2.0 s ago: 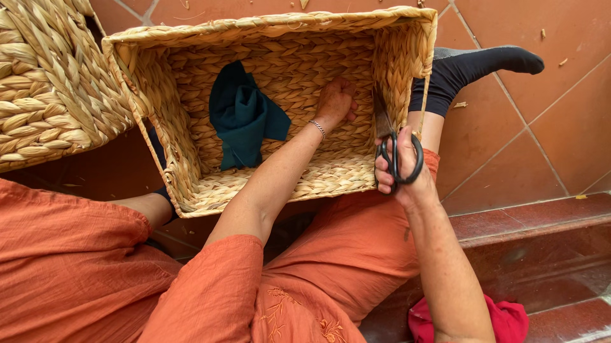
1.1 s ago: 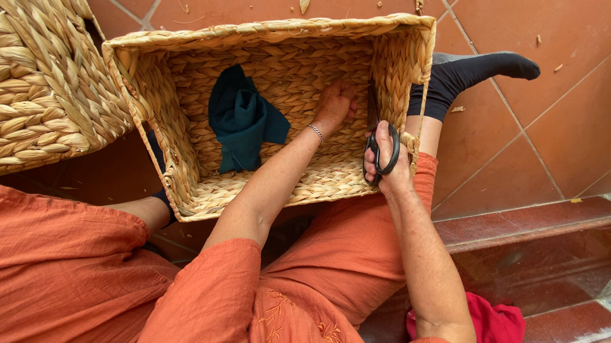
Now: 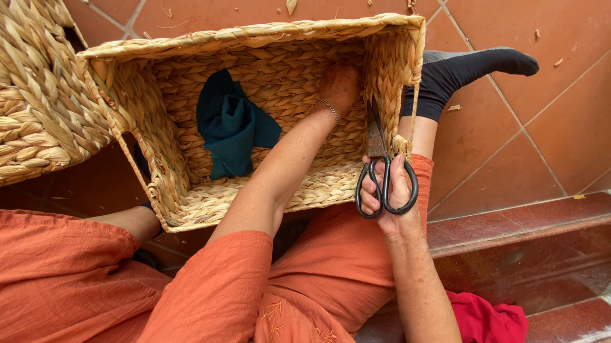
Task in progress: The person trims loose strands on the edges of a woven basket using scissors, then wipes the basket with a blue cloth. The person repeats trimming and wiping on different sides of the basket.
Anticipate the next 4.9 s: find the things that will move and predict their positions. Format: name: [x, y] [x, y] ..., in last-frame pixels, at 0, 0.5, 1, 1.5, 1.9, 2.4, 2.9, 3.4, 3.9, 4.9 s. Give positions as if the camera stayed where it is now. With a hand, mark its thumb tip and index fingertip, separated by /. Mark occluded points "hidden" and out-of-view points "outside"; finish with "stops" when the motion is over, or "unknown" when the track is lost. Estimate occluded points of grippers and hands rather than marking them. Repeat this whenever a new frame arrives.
black-handled scissors: [382, 162] [378, 152] [373, 142] [370, 138] [383, 151] [379, 153] [379, 150] [387, 144] [371, 109] [391, 153]
left hand: [355, 80]/[357, 75] [354, 79]/[356, 76] [356, 79]/[355, 76] [359, 73]/[360, 73] [357, 73]/[360, 68] [361, 68]/[363, 59] [360, 46]/[363, 46] [364, 29]/[364, 33] [352, 33]/[354, 39] [337, 44]/[342, 45]
right hand: [403, 156]/[364, 162] [408, 147]/[359, 152] [403, 133]/[353, 138] [391, 131]/[353, 135] [410, 147]/[364, 150] [411, 151]/[362, 155] [408, 147]/[360, 151] [409, 141]/[368, 145] [386, 99]/[364, 118] [405, 161]/[378, 154]

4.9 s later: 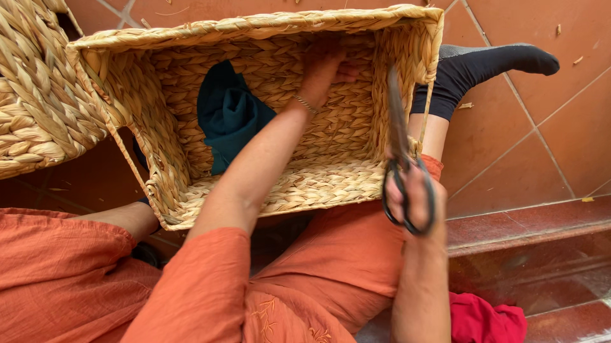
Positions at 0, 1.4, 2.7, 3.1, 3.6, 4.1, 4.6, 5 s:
black-handled scissors: [403, 160] [472, 288] [375, 201] [390, 200] [377, 211] [360, 199] [356, 204] [372, 198]
left hand: [350, 38]/[355, 40] [280, 89]/[277, 100] [331, 170]/[327, 167] [298, 138]/[304, 130] [302, 180]/[302, 181] [297, 150]/[293, 152] [291, 146]/[290, 148] [286, 180]/[286, 179]
right hand: [419, 170]/[389, 159] [457, 282]/[463, 281] [370, 218]/[388, 193] [384, 222]/[403, 195] [378, 239]/[390, 195] [359, 226]/[370, 180] [358, 223]/[365, 191] [372, 227]/[382, 183]

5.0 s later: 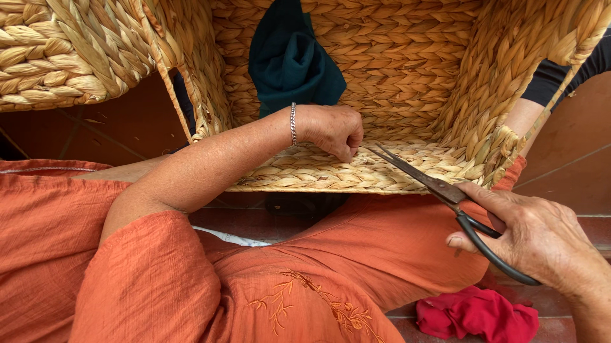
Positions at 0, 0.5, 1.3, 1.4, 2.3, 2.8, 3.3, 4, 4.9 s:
rectangular woven basket: [353, 76] [353, 76] [353, 76] [353, 76] [353, 76] [353, 76] [371, 89] [373, 75] [385, 81]
black-handled scissors: [456, 203] [458, 213] [435, 208] [433, 205] [542, 299] [448, 318] outside [225, 218] [191, 171]
blue cloth: [291, 61] [291, 61] [291, 61] [291, 61] [280, 63] [291, 104] [305, 82] stops
left hand: [348, 160]/[346, 157] [363, 160]/[359, 157] [363, 81]/[363, 69] [350, 72]/[349, 58] [300, 127]/[333, 89] [276, 144]/[261, 99] [153, 90]/[166, 85] [158, 36]/[157, 16] [186, 24]/outside
right hand: [452, 240]/[471, 187] [455, 246]/[476, 196] [434, 231]/[449, 191] [431, 233]/[447, 188] [520, 300]/[519, 285] [443, 314]/[443, 312] outside [210, 237]/[230, 198] [183, 193]/[187, 158]

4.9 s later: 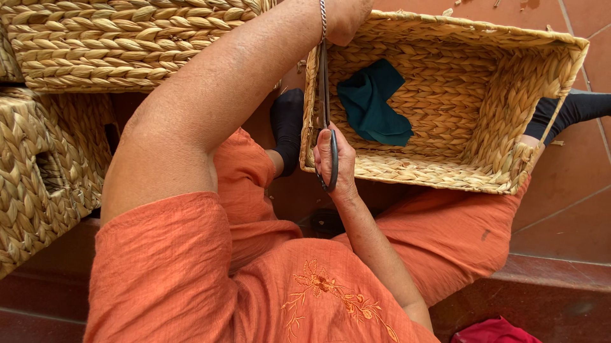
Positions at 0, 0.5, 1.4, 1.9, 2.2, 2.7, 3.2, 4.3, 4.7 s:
rectangular woven basket: [434, 103] [434, 103] [429, 104] [423, 110] [422, 111] [426, 112] [425, 110] [413, 114] [415, 116]
black-handled scissors: [326, 124] [324, 122] [343, 114] [335, 128] [334, 128] [343, 127] [339, 119] [507, 334] [471, 313]
left hand: [345, 41]/[343, 27] [349, 40]/[343, 22] [320, 36]/[316, 31] [317, 50]/[316, 23] [313, 50]/[311, 24] [321, 50]/[324, 30] [300, 56]/[301, 55] [315, 30]/[309, 23] unknown
right hand: [324, 132]/[317, 121] [322, 127]/[314, 141] [348, 107]/[329, 113] [339, 134]/[332, 147] [338, 134]/[327, 135] [346, 134]/[339, 135] [340, 125]/[345, 132] [502, 322]/[499, 325] [454, 305]/[473, 314]

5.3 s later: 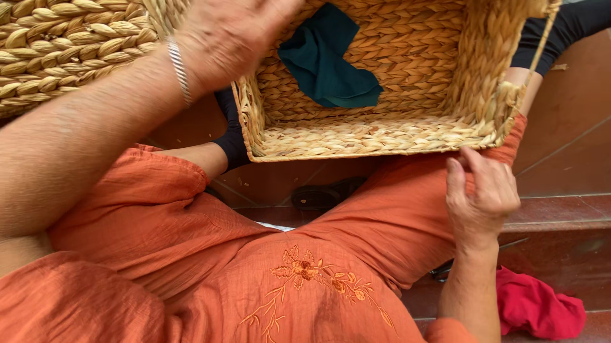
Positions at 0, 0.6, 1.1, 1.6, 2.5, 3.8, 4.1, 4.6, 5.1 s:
black-handled scissors: [444, 272] [444, 272] [451, 265] [486, 280] [407, 177] [500, 271] [472, 263] [473, 279] [473, 279]
blue cloth: [327, 59] [327, 59] [327, 59] [327, 59] [327, 59] [349, 41] [331, 52] [344, 105] [380, 198]
right hand: [459, 161]/[469, 154] [529, 202]/[527, 195] [442, 260]/[458, 263] [478, 280]/[477, 276] [403, 206]/[411, 153] [491, 262]/[506, 264] [454, 261]/[480, 266] [430, 224]/[436, 201] [449, 239]/[409, 186]

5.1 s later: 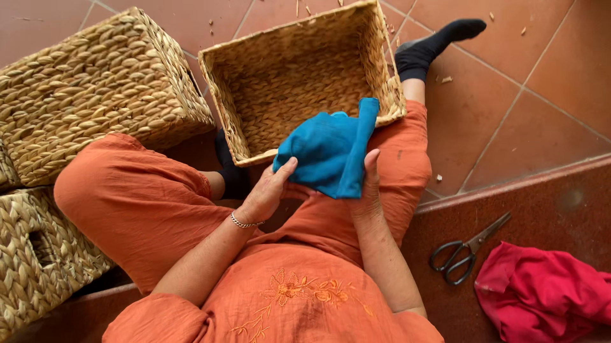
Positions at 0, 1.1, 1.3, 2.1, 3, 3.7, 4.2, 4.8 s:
rectangular woven basket: [301, 82] [301, 74] [309, 81] [322, 104] [324, 112] [332, 108] [340, 105] [326, 114]
blue cloth: [329, 151] [393, 153] [430, 137] [401, 25] [377, 68] [395, 58] [319, 123] [396, 55]
left hand: [293, 158]/[306, 154] [288, 143]/[281, 143] [283, 121]/[274, 128] [271, 109]/[279, 115] [269, 108]/[275, 105] [255, 125]/[259, 118] [246, 133]/[253, 148] [248, 135]/[255, 149]
right hand: [379, 149]/[344, 132] [393, 155]/[405, 140] [410, 143]/[425, 133] [395, 35]/[409, 9] [360, 87]/[378, 65] [389, 62]/[403, 41] [332, 147]/[328, 128] [387, 67]/[397, 43]

